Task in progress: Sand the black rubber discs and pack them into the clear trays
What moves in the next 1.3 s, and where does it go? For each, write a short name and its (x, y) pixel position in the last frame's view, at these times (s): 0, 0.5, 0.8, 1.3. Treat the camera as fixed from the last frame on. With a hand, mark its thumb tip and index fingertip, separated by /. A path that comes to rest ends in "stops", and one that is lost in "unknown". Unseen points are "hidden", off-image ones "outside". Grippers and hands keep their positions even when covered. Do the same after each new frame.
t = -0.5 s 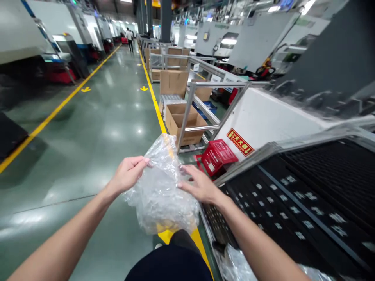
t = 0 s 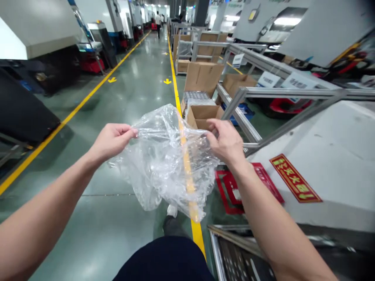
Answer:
clear plastic bag: (144, 168) (131, 104) (122, 85) (121, 76)
clear plastic bag: (190, 172) (158, 107) (146, 84) (143, 69)
left hand: (137, 133)/(134, 140) (130, 89)/(121, 95) (126, 70)/(120, 78) (116, 62)/(116, 67)

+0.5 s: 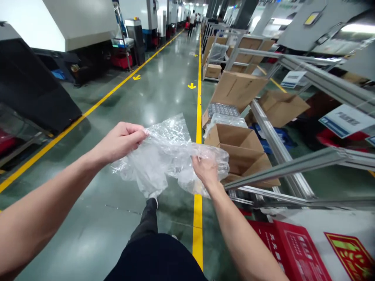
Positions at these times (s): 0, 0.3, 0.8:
clear plastic bag: (146, 162) (141, 115) (142, 93)
clear plastic bag: (188, 161) (174, 110) (173, 87)
left hand: (150, 134)/(134, 145) (151, 92)/(139, 101) (140, 73)/(139, 78)

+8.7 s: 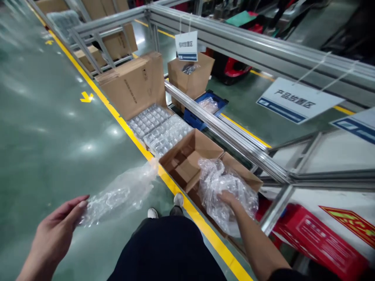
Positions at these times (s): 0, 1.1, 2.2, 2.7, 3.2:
clear plastic bag: (117, 195) (22, 275) outside outside outside
clear plastic bag: (226, 191) (134, 261) stops
left hand: (90, 201)/(87, 198) (23, 244)/(36, 236) unknown
right hand: (211, 187)/(214, 186) outside/(41, 235) (15, 263)/(21, 249) (65, 144)/(79, 142) outside

